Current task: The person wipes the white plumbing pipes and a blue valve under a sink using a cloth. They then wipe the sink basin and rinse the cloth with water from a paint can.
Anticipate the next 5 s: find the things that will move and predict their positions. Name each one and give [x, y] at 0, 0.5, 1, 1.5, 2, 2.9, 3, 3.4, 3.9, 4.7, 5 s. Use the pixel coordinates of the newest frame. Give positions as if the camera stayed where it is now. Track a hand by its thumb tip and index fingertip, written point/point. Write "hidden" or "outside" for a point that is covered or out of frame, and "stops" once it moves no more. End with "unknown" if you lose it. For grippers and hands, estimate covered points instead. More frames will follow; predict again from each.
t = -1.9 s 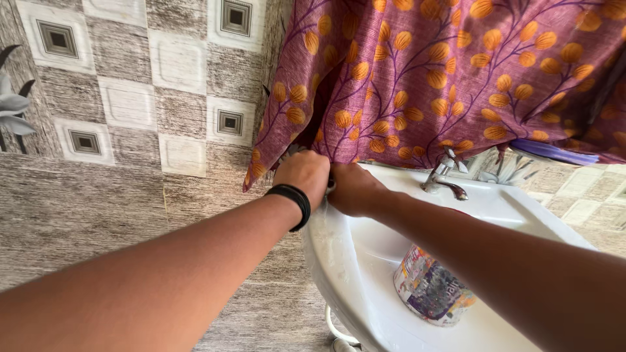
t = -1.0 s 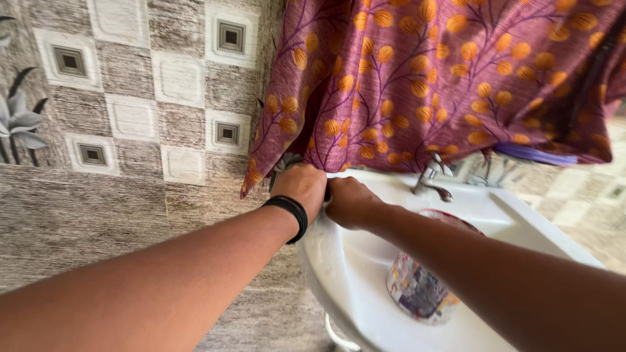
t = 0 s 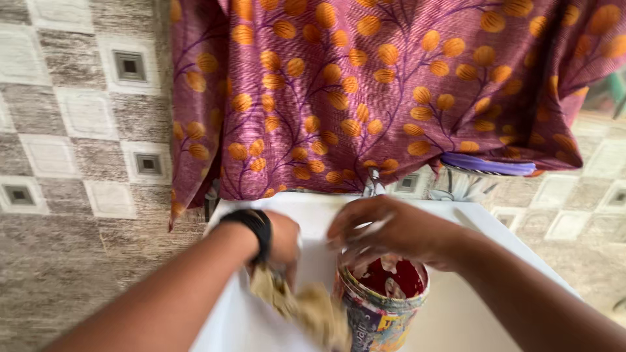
beige cloth: [303, 306] [316, 323] stops
paint can with red-stained interior: [379, 301] [379, 301] [379, 301] [379, 301] [379, 301] [379, 301] [379, 301] [379, 301] [406, 289] [444, 225] [458, 239]
left hand: [284, 277]/[282, 272] [353, 199]/[356, 204] [389, 238]/[406, 239] [388, 245]/[400, 246] [385, 238]/[394, 245] [363, 187]/[356, 204] [360, 188]/[355, 203] [343, 199]/[347, 203] [348, 206]/[353, 210] [366, 242]/[357, 215] [359, 243]/[352, 219]
right hand: [347, 244]/[336, 238] [373, 179]/[377, 183] [395, 205]/[399, 198] [365, 263]/[360, 268] [388, 245]/[380, 251] [377, 204]/[392, 196] [380, 204]/[389, 193] [412, 246]/[403, 213] [408, 269]/[422, 252] [412, 211]/[438, 183] [417, 232]/[440, 206]

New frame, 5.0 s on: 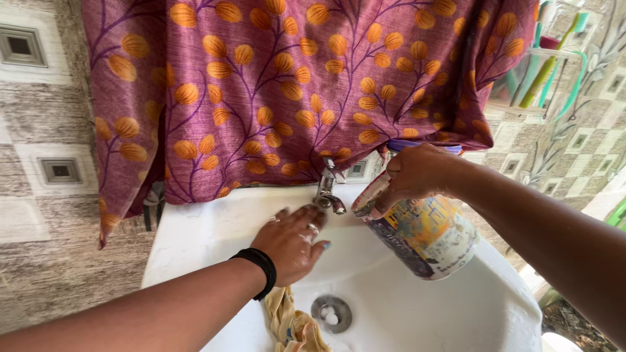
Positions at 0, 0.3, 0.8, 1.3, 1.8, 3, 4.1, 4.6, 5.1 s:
paint can with red-stained interior: [416, 223] [417, 221] [411, 226] [424, 245] [393, 192] [352, 184] [459, 244] [556, 240] [620, 223]
left hand: [320, 235]/[310, 210] [331, 244]/[322, 230] [333, 257]/[341, 240] [301, 250]/[292, 210] [293, 257]/[282, 215] [311, 254]/[313, 222] [337, 268]/[337, 228] [374, 260]/[364, 217] [376, 219]/[355, 200]
right hand: [379, 219]/[396, 193] [376, 228]/[385, 196] [374, 236]/[389, 204] [387, 235]/[407, 210] [366, 194]/[379, 161] [336, 193]/[341, 145] [416, 195]/[441, 165] [444, 228]/[447, 190] [492, 186]/[493, 167]

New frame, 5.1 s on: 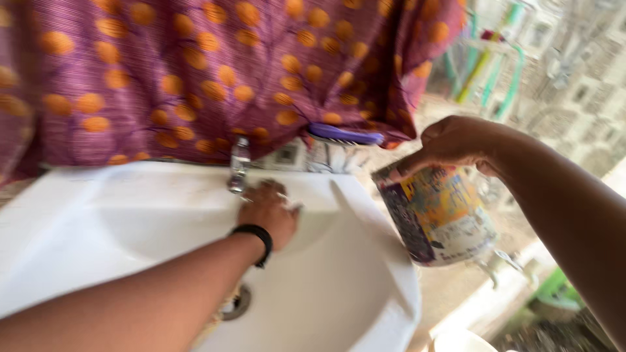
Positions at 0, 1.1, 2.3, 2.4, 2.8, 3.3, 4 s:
paint can with red-stained interior: [434, 210] [458, 201] [429, 174] [431, 172] [438, 181] [436, 181] [435, 208]
left hand: [302, 213]/[288, 194] [406, 240]/[399, 218] [381, 216]/[381, 197] [381, 210]/[377, 191] [394, 218]/[390, 200] [393, 232]/[393, 216] [393, 319]/[370, 261]
right hand: [396, 180]/[412, 163] [429, 218]/[440, 188] [424, 211]/[419, 185] [423, 209]/[418, 183] [434, 223]/[429, 199] [435, 233]/[414, 208] [422, 238]/[440, 198]

